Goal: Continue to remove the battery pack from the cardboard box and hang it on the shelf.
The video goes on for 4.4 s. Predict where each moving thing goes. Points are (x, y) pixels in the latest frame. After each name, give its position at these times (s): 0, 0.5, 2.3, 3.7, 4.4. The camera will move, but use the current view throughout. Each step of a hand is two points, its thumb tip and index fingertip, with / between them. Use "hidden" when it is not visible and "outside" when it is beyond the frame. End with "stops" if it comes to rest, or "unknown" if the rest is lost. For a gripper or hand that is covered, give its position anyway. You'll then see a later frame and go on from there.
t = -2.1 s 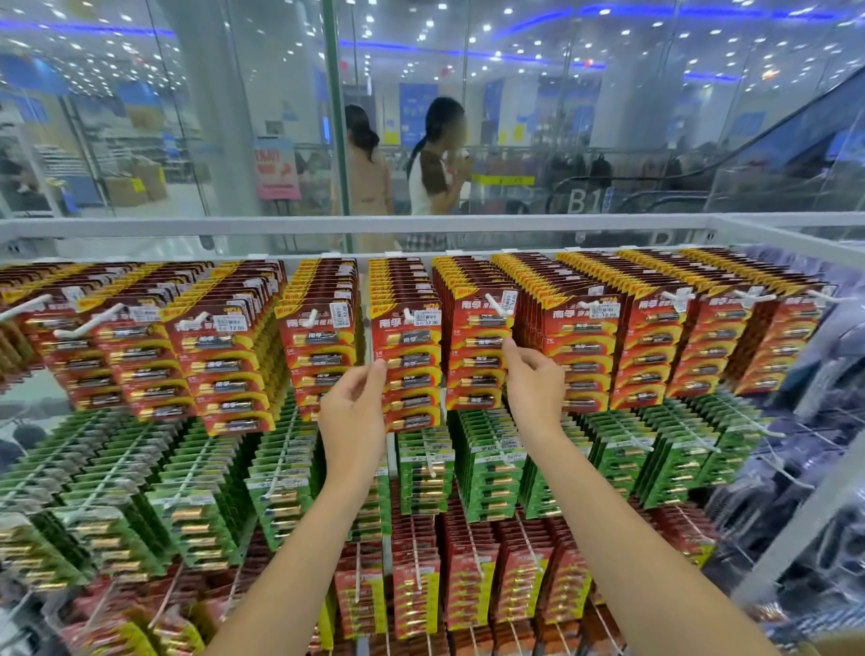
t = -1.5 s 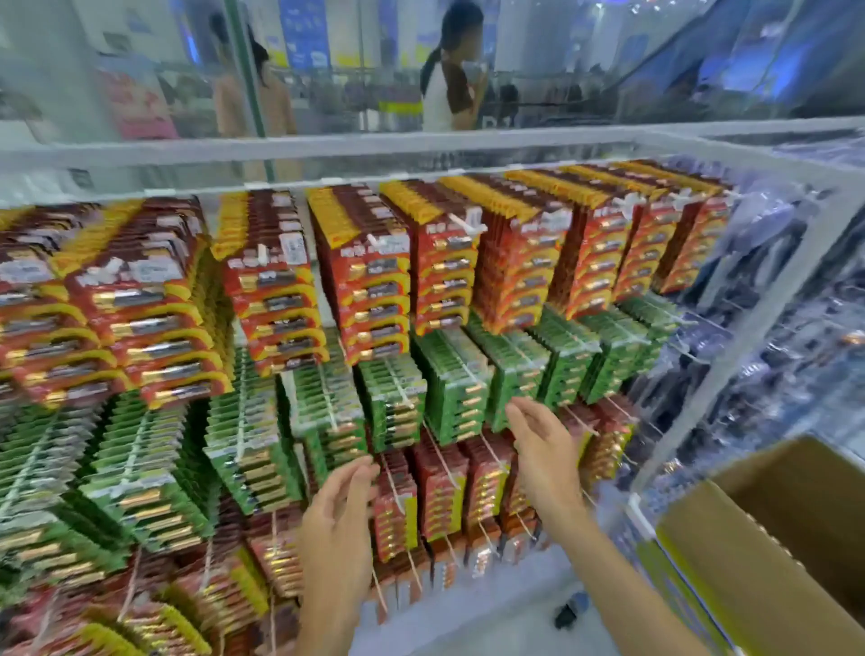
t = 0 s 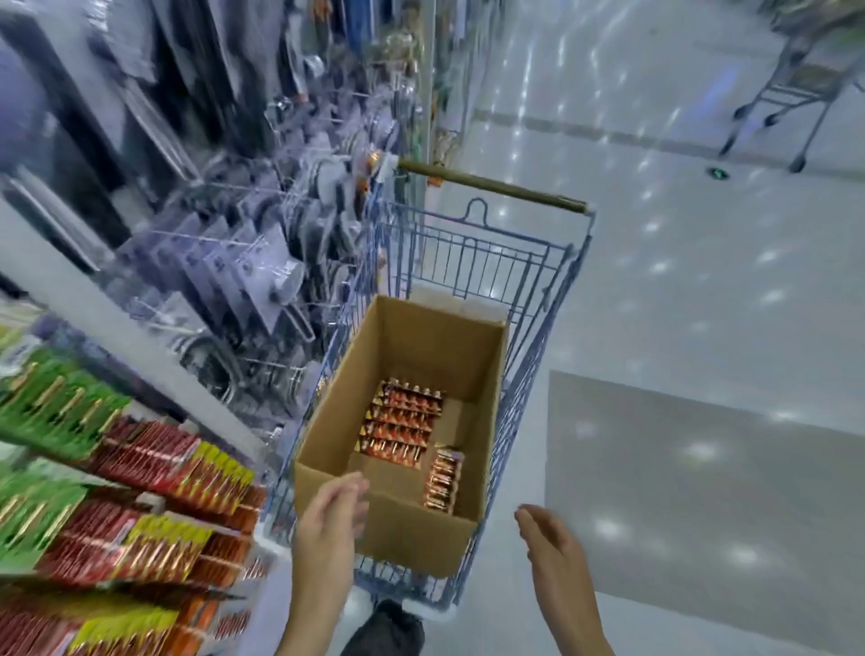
red and yellow battery pack: (391, 448) (391, 448) (394, 432) outside hidden
red and yellow battery pack: (409, 400) (409, 400) (415, 397) outside hidden
left hand: (350, 485)/(365, 477) (368, 412)/(376, 406) (395, 421)/(380, 424) unknown
right hand: (518, 511)/(514, 511) (470, 393)/(465, 392) (423, 390)/(438, 404) outside unknown

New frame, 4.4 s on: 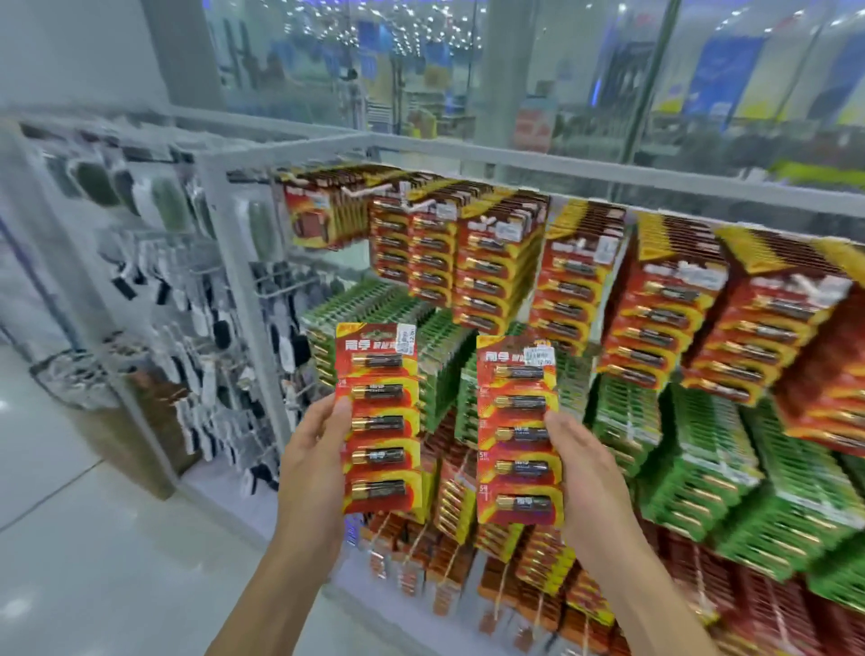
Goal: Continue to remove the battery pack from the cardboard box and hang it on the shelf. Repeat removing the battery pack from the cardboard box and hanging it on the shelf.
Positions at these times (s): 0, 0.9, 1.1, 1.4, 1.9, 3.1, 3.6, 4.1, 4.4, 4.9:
red and yellow battery pack: (378, 417) (329, 242) (333, 248) (361, 237) (378, 234) (377, 236) hidden hidden hidden hidden
red and yellow battery pack: (519, 430) (422, 335) (408, 321) (390, 283) (399, 278) (426, 256) hidden hidden hidden hidden
left hand: (347, 400)/(362, 398) (310, 229)/(325, 232) (313, 230)/(328, 234) (350, 221)/(355, 227) (360, 220)/(372, 226) (337, 317)/(351, 320) unknown
right hand: (549, 407)/(529, 405) (430, 305)/(424, 314) (413, 290)/(415, 304) (400, 252)/(398, 262) (411, 263)/(389, 260) (434, 354)/(442, 352) outside outside outside unknown

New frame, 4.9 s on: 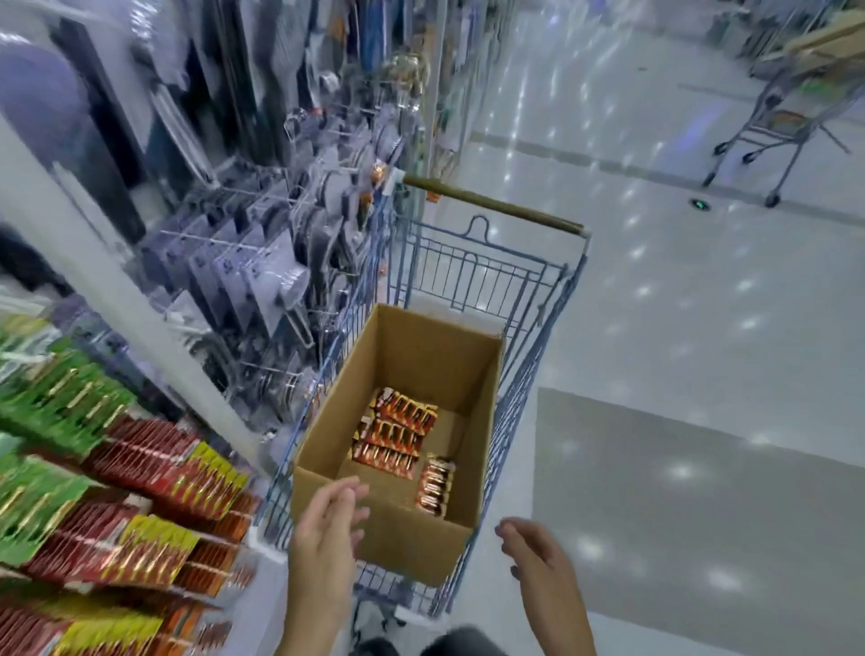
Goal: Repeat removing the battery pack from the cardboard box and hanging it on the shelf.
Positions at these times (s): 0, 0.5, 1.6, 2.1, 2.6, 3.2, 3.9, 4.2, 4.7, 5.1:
red and yellow battery pack: hidden (409, 452) (368, 526) (390, 462) (363, 463) (365, 456) (201, 623) outside hidden hidden
red and yellow battery pack: (391, 434) (391, 434) (391, 434) (391, 434) (392, 440) (395, 448) (308, 473) outside hidden hidden
left hand: (348, 487)/(364, 478) (394, 428)/(394, 423) (389, 512)/(375, 537) (394, 441)/(383, 452) (374, 443)/(357, 445) (368, 440)/(353, 446) (215, 623)/(176, 606) outside unknown
right hand: (502, 522)/(495, 525) (470, 390)/(465, 391) (438, 399)/(435, 400) (414, 410)/(415, 412) unknown

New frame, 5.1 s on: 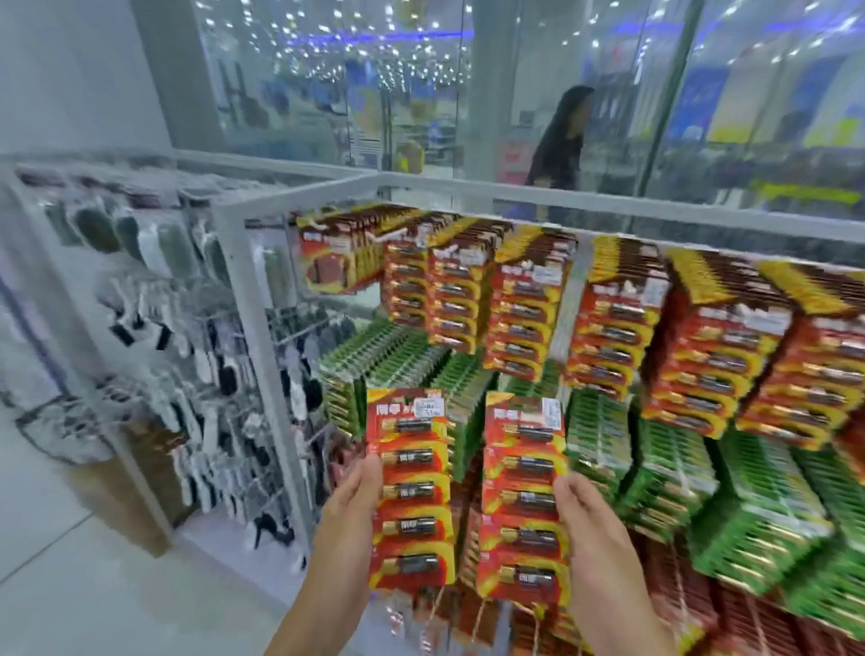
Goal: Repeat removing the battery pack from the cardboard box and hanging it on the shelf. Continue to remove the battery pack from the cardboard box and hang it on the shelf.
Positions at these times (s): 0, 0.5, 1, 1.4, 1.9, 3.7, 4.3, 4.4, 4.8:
red and yellow battery pack: (409, 488) (365, 401) (383, 318) (402, 303) (409, 292) hidden hidden hidden hidden
red and yellow battery pack: (524, 498) (433, 390) (430, 378) (412, 340) (417, 313) hidden hidden hidden hidden
left hand: (382, 449)/(398, 450) (331, 343)/(353, 358) (340, 280)/(367, 288) (367, 263)/(388, 275) (377, 264)/(394, 270) unknown
right hand: (549, 458)/(543, 457) (461, 355)/(464, 356) (457, 363)/(449, 360) (438, 321)/(436, 319) (445, 300)/(435, 299) outside unknown

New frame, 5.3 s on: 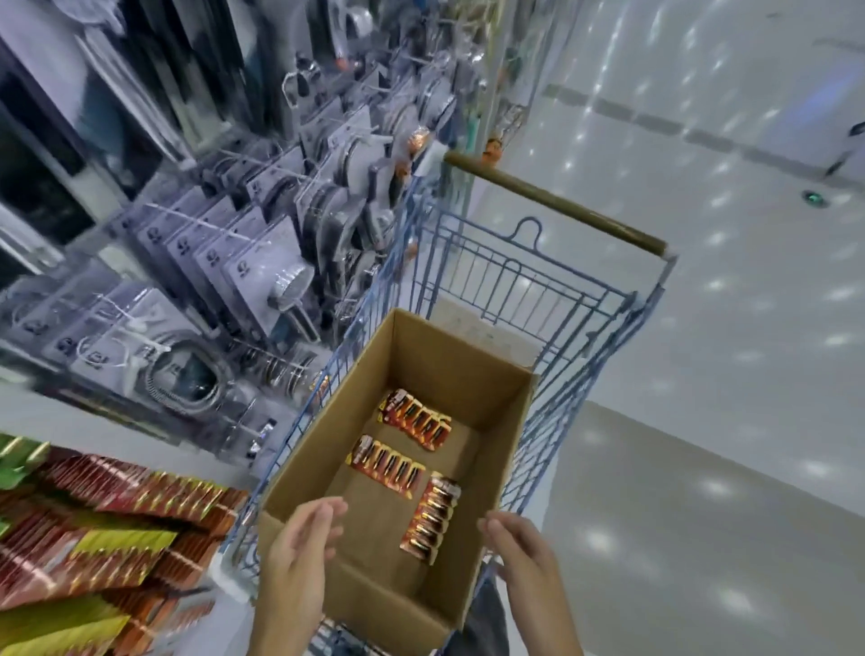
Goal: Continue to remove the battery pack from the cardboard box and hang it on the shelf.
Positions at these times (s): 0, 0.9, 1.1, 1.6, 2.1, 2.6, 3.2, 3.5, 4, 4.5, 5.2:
red and yellow battery pack: (387, 467) (381, 471) (385, 466) (392, 486) (382, 490) (268, 620) hidden hidden hidden hidden hidden
red and yellow battery pack: (416, 419) (416, 419) (416, 419) (408, 412) (407, 438) (358, 473) outside hidden hidden hidden hidden
left hand: (325, 502)/(348, 499) (394, 462)/(394, 489) (398, 456)/(390, 482) (400, 487)/(382, 484) (390, 497)/(372, 488) (285, 648)/(238, 607) unknown
right hand: (489, 504)/(481, 507) (451, 401)/(448, 399) (448, 407)/(446, 408) (405, 430)/(424, 405) (411, 438)/(399, 432) (358, 496)/(335, 471) outside unknown

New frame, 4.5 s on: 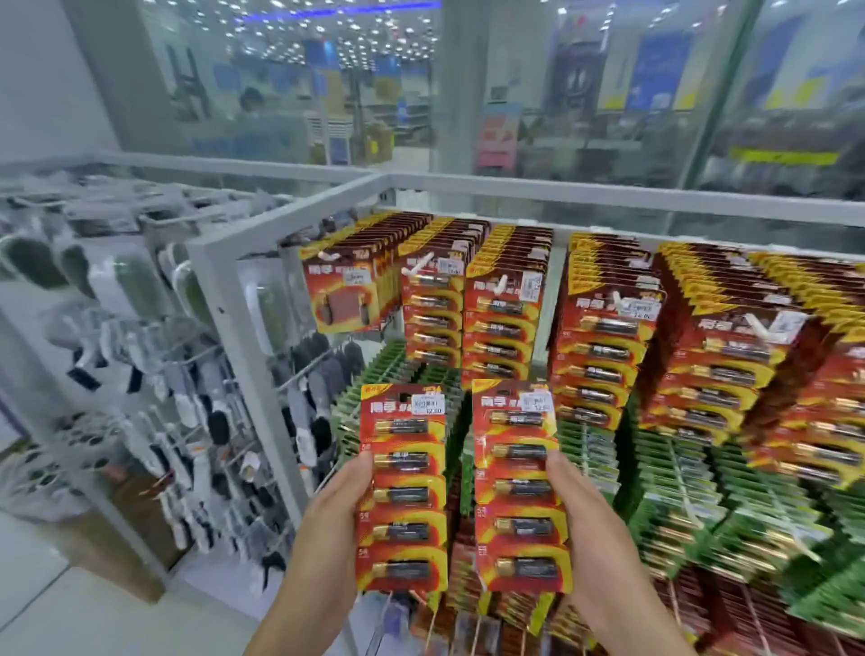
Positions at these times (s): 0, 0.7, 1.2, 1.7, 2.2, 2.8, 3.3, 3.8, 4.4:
red and yellow battery pack: (403, 487) (399, 357) (418, 320) (424, 314) (422, 312) (422, 312) hidden hidden hidden
red and yellow battery pack: (519, 486) (508, 509) (494, 427) (493, 384) (505, 352) (500, 351) hidden hidden hidden
left hand: (371, 451)/(404, 452) (373, 322)/(405, 328) (398, 294)/(416, 301) (397, 301)/(409, 302) (391, 325)/(397, 311) unknown
right hand: (553, 430)/(532, 432) (542, 461)/(527, 463) (516, 371)/(511, 369) (518, 352)/(482, 349) (518, 340)/(496, 364) (592, 535)/(571, 537) outside unknown

